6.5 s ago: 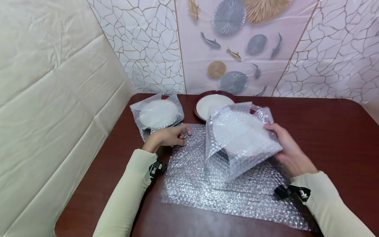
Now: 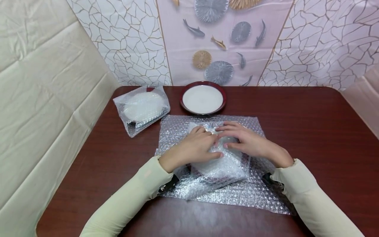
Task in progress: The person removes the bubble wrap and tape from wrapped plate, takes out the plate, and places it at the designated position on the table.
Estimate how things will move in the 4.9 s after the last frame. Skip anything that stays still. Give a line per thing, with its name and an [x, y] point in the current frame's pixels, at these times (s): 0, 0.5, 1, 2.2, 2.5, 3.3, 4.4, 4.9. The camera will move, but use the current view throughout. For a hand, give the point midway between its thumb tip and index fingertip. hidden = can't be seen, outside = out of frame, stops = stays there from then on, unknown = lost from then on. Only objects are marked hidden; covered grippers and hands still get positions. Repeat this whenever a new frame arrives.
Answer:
clear bubble wrap sheet: [217, 159] [218, 159] [218, 159] [218, 159] [219, 159] [212, 158] [206, 156] [206, 156]
left hand: [223, 152] [224, 153] [225, 153] [226, 153] [225, 148] [202, 118] [134, 122] [167, 107]

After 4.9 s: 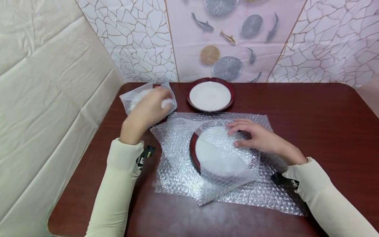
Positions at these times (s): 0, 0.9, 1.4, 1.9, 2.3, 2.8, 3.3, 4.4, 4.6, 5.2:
clear bubble wrap sheet: [214, 155] [217, 154] [218, 152] [218, 148] [218, 146] [225, 151] [228, 152] stops
left hand: [175, 105] [202, 116] [197, 116] [184, 117] [180, 122] [174, 126] [173, 131] [167, 137] [166, 139] [172, 132]
right hand: [234, 141] [242, 133] [255, 134] [270, 120] [275, 117] [284, 113] [280, 130] [279, 131] [279, 133] [282, 134]

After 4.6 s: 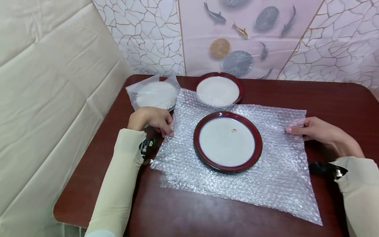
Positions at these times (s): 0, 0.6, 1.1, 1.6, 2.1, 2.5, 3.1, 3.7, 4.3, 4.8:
left hand: [173, 134] [179, 127] [179, 127] [179, 112] [204, 115] [193, 126] [195, 129] [193, 127] stops
right hand: [290, 132] [292, 134] [295, 134] [296, 132] [296, 131] [295, 129] [305, 105] [253, 119] [251, 128] [247, 126]

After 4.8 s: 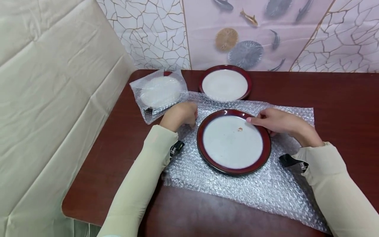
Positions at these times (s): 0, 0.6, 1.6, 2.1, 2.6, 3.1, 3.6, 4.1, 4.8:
white plate with dark red rim: [233, 142] [233, 142] [233, 141] [233, 139] [235, 135] [237, 116] [231, 87] [234, 76] [230, 78]
right hand: [255, 124] [258, 125] [253, 126] [250, 115] [253, 113] [262, 98] [262, 77] [269, 73] [260, 77]

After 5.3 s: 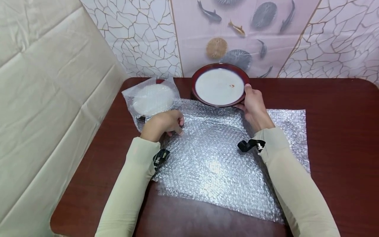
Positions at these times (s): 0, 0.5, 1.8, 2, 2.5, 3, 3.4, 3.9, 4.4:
right hand: [247, 86] [243, 88] [238, 90] [238, 91] [238, 95] [237, 99] [238, 99] [239, 107] [238, 112]

